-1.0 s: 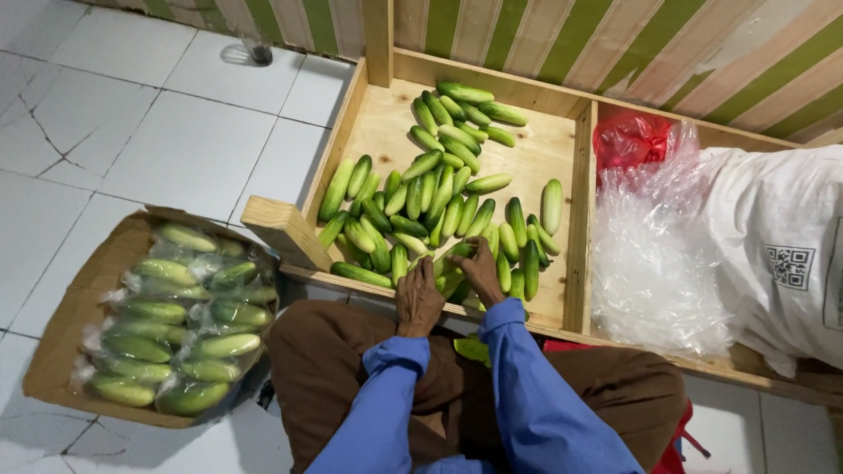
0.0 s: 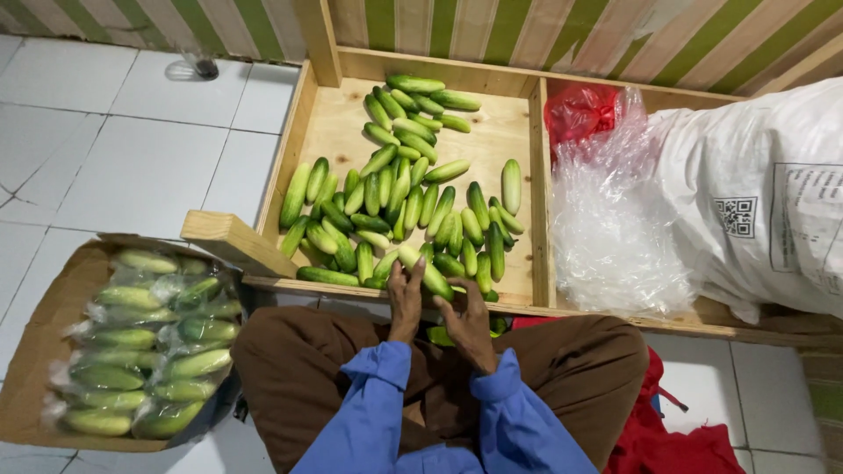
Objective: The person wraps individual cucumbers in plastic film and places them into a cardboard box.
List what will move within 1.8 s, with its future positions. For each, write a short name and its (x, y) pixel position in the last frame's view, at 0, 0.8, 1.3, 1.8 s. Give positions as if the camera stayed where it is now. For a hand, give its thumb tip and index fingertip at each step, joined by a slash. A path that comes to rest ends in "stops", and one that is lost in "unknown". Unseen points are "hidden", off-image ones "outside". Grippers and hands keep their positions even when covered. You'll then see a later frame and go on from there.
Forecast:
pale green cucumber: (427, 273) (410, 281) (419, 277) (440, 306)
neon yellow-green cloth: (441, 336) (445, 331) (431, 322) (449, 272)
left hand: (424, 260)/(413, 254) (395, 265)/(398, 260) (409, 274)/(413, 261) (422, 276)/(433, 260)
right hand: (436, 298)/(448, 284) (457, 343)/(453, 321) (453, 320)/(459, 306) (459, 279)/(464, 263)

